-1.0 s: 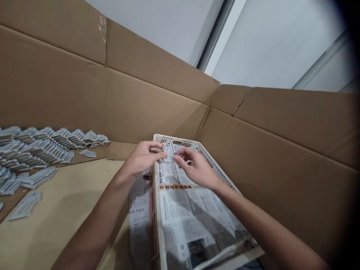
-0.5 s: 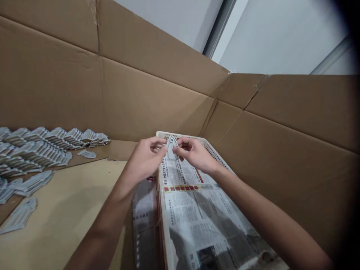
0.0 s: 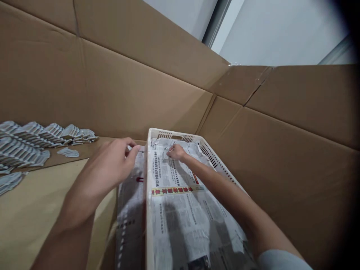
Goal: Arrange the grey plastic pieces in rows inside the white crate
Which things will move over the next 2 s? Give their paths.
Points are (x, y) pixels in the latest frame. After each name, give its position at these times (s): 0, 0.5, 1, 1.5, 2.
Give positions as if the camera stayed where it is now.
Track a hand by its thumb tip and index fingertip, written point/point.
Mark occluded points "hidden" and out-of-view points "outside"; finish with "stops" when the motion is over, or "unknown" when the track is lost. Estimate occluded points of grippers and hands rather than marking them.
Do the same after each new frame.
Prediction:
grey pointed plastic piece: (171, 149) (156, 145) stops
left hand: (140, 147)/(139, 151) (131, 145)/(128, 151) (137, 146)/(132, 155) (134, 145)/(130, 156) (130, 146)/(127, 153)
right hand: (168, 154)/(169, 153) (157, 152)/(156, 151) (158, 152)/(154, 150) (154, 152)/(151, 149) (151, 156)/(151, 149)

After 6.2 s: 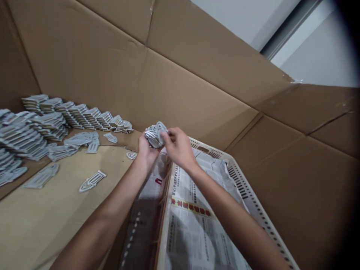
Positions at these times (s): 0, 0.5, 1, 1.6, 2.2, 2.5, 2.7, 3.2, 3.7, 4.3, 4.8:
grey pointed plastic piece: (162, 131) hidden hidden (180, 151) stops

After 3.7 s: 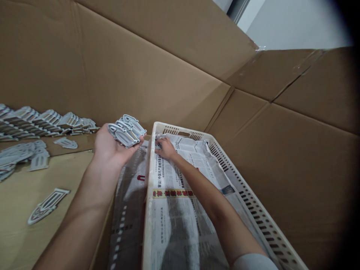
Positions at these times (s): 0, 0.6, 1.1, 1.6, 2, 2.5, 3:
right hand: (154, 150)/(155, 146) (160, 150)/(159, 145) (154, 151)/(157, 143) (154, 151)/(159, 147) (155, 149)/(158, 145) (159, 149)/(160, 144) (162, 151)/(161, 145)

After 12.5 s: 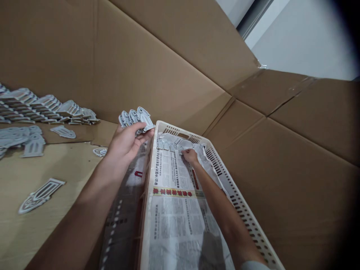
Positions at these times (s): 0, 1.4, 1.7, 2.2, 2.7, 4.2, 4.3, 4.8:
stack of grey plastic pieces: (136, 120) (146, 122) (151, 126) (149, 126) (152, 127) (157, 132) stops
grey pointed plastic piece: hidden hidden (164, 128) (189, 155) (186, 154) (184, 149) stops
left hand: (149, 125)/(141, 118) (158, 130)/(149, 122) (167, 135)/(159, 125) (162, 132)/(158, 130) (164, 134)/(161, 131) (168, 142)/(166, 138) (170, 143)/(168, 138) (174, 143)/(171, 139)
right hand: (182, 152)/(183, 153) (180, 142)/(179, 143) (166, 133)/(167, 135) (186, 155)/(190, 157) (184, 157)/(183, 155) (183, 148)/(184, 146) (183, 138)/(182, 141) (175, 144)/(177, 144)

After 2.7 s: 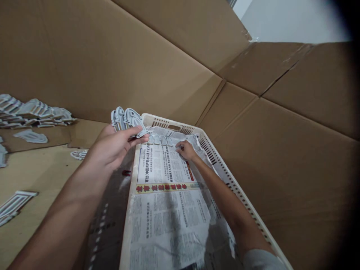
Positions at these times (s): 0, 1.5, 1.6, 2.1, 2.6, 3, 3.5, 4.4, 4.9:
stack of grey plastic pieces: (128, 121) (135, 126) (137, 127) (139, 126) (133, 125) (136, 125) (136, 126) (141, 128) (129, 122)
grey pointed plastic piece: hidden hidden hidden (157, 131) (185, 145) (183, 146) (183, 145) stops
grey pointed plastic piece: hidden hidden hidden hidden hidden hidden hidden (168, 125) (190, 141)
left hand: (144, 128)/(140, 125) (150, 137)/(146, 132) (152, 137)/(149, 132) (157, 137)/(153, 132) (147, 133)/(145, 132) (150, 136)/(147, 134) (149, 136)/(148, 135) (154, 133)/(154, 135) (141, 124)/(143, 129)
right hand: (177, 150)/(176, 148) (175, 141)/(175, 139) (172, 130)/(171, 133) (158, 137)/(162, 137) (184, 147)/(186, 146) (181, 149)/(182, 145) (180, 148)/(180, 144) (164, 127)/(169, 131) (188, 145)/(190, 145)

